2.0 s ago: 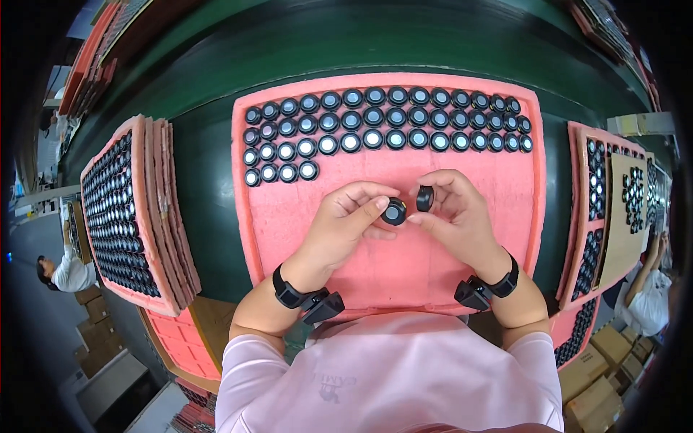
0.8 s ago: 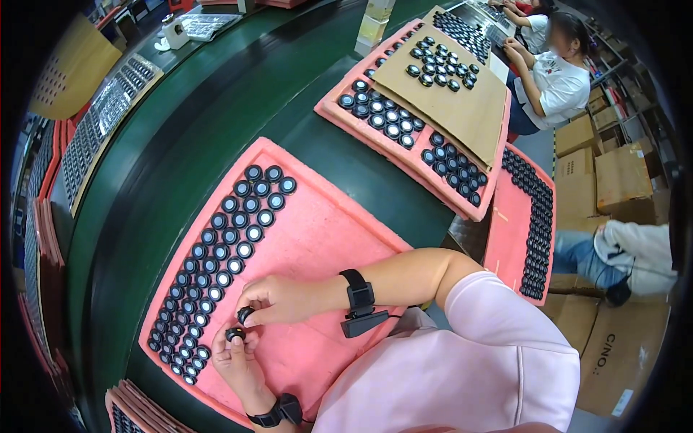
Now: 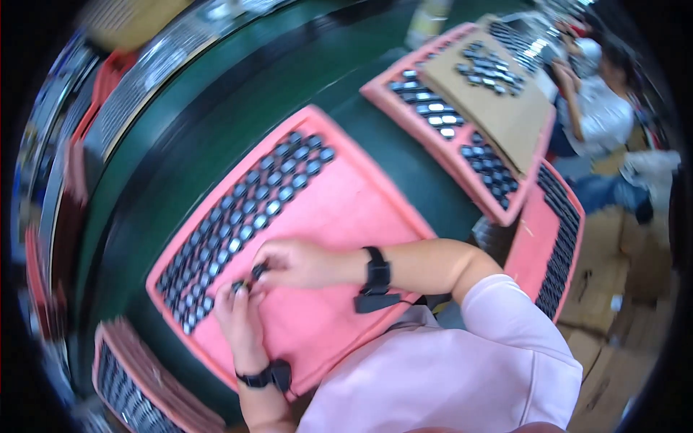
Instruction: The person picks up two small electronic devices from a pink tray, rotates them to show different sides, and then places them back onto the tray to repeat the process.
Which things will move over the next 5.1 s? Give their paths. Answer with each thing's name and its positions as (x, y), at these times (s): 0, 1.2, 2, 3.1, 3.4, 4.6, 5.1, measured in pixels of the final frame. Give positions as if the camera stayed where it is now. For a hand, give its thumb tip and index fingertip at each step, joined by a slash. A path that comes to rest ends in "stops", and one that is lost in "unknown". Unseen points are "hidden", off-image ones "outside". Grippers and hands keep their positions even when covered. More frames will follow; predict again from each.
round black electronic device: (240, 287) (249, 312) (251, 310) (257, 306) (250, 294) (221, 290) (218, 290)
round black electronic device: (260, 270) (268, 295) (263, 299) (272, 292) (268, 292) (234, 285) (229, 278)
left hand: (242, 288)/(238, 280) (272, 318)/(236, 302) (271, 314)/(250, 303) (268, 307)/(257, 298) (258, 299)/(249, 290) (232, 290)/(217, 279) (231, 291)/(213, 279)
right hand: (265, 282)/(257, 272) (290, 299)/(268, 284) (285, 301)/(270, 282) (286, 288)/(271, 284) (287, 290)/(269, 285) (250, 282)/(233, 272) (241, 278)/(228, 269)

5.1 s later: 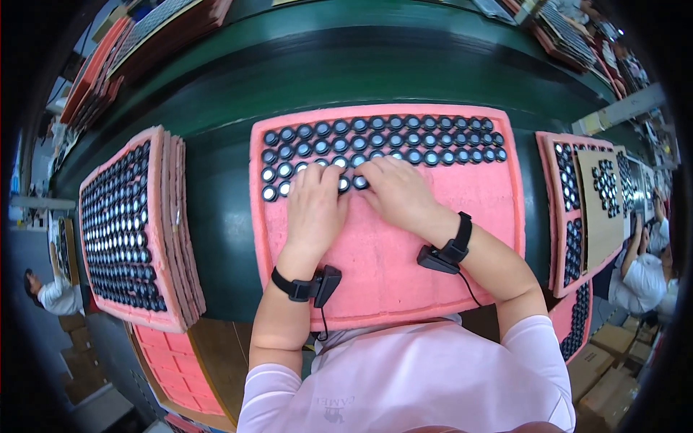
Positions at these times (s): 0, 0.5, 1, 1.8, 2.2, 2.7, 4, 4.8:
round black electronic device: hidden hidden hidden (589, 165) (502, 186) hidden (393, 242) (396, 222)
round black electronic device: hidden hidden (595, 183) (591, 163) (507, 183) hidden (392, 231) (401, 229)
left hand: (344, 195)/(341, 173) (381, 225)/(379, 220) (383, 223)/(380, 229) (378, 217)/(379, 224) (381, 224)/(382, 228) (364, 224)/(363, 205) (400, 249)/(396, 217) (393, 244)/(395, 202)
right hand: (363, 190)/(360, 174) (470, 182)/(474, 159) (591, 186)/(597, 179) (588, 166)/(594, 162) (502, 194)/(500, 172) (377, 234)/(369, 228) (408, 232)/(386, 238) (399, 245)/(396, 208)

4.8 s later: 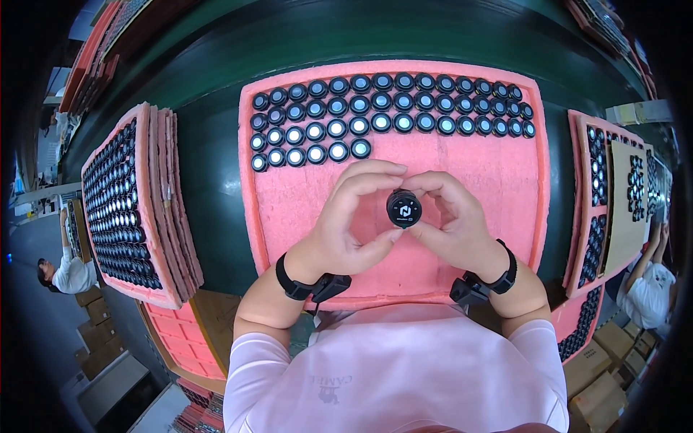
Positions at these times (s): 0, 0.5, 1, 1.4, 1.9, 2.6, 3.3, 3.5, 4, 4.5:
round black electronic device: (400, 202) (387, 193) (387, 187) (387, 188) (386, 192) (383, 192) (383, 199) (383, 190) (389, 163) (383, 147)
round black electronic device: (405, 211) (417, 183) (421, 184) (419, 183) (418, 190) (416, 190) (415, 190) (415, 190) (419, 161) (408, 150)
left hand: (394, 228)/(398, 181) (391, 213)/(386, 175) (389, 204)/(381, 164) (389, 206)/(379, 163) (383, 200)/(386, 182) (385, 205)/(387, 183) (388, 205)/(387, 187) (387, 197)/(388, 180) (382, 175)/(390, 158) (370, 161)/(372, 133)
right hand: (402, 228)/(401, 185) (411, 209)/(415, 166) (415, 207)/(420, 159) (415, 206)/(419, 160) (414, 202)/(414, 179) (414, 205)/(411, 179) unknown

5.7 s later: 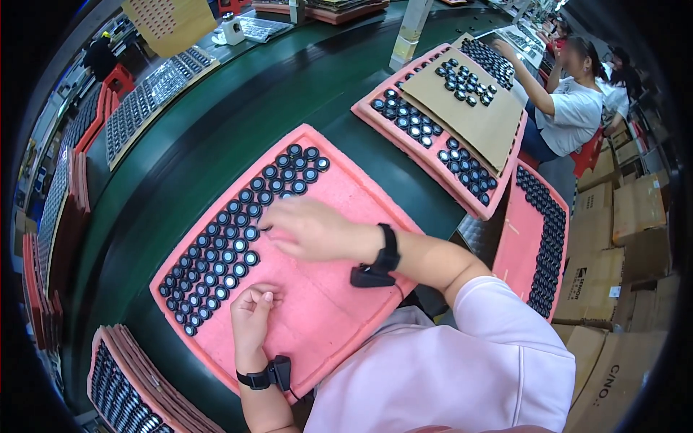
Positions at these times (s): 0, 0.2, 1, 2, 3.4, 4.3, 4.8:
round black electronic device: hidden hidden hidden (388, 141) (268, 309) (260, 305) (261, 303)
round black electronic device: hidden hidden (450, 109) (390, 136) (283, 293) (275, 289) (276, 287)
left hand: (268, 293)/(272, 300) (268, 292)/(274, 297) (270, 291)/(276, 294) (279, 292)/(282, 292) (273, 314)/(262, 300) (273, 317)/(243, 295) (271, 317)/(253, 303)
right hand: (279, 244)/(267, 229) (346, 176)/(338, 159) (458, 122)/(453, 106) (392, 151)/(385, 138) (289, 302)/(272, 289) (285, 302)/(266, 281) (290, 299)/(273, 283)

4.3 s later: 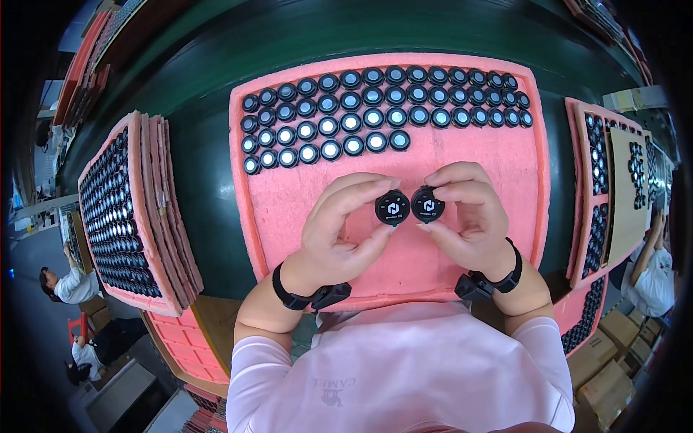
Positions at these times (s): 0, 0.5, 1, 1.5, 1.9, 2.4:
round black electronic device: (392, 207) (392, 203) (391, 207) (389, 204) (386, 209) (389, 190)
round black electronic device: (428, 204) (426, 201) (426, 202) (423, 203) (415, 207) (427, 158)
left hand: (388, 227)/(388, 183) (385, 225)/(389, 199) (386, 215)/(393, 190) (390, 216)/(391, 193) (387, 217)/(392, 199) (391, 200)/(391, 175)
right hand: (418, 222)/(434, 191) (424, 223)/(433, 197) (423, 213)/(433, 197) (421, 215)/(425, 194) (421, 216)/(420, 199) (432, 172)/(433, 156)

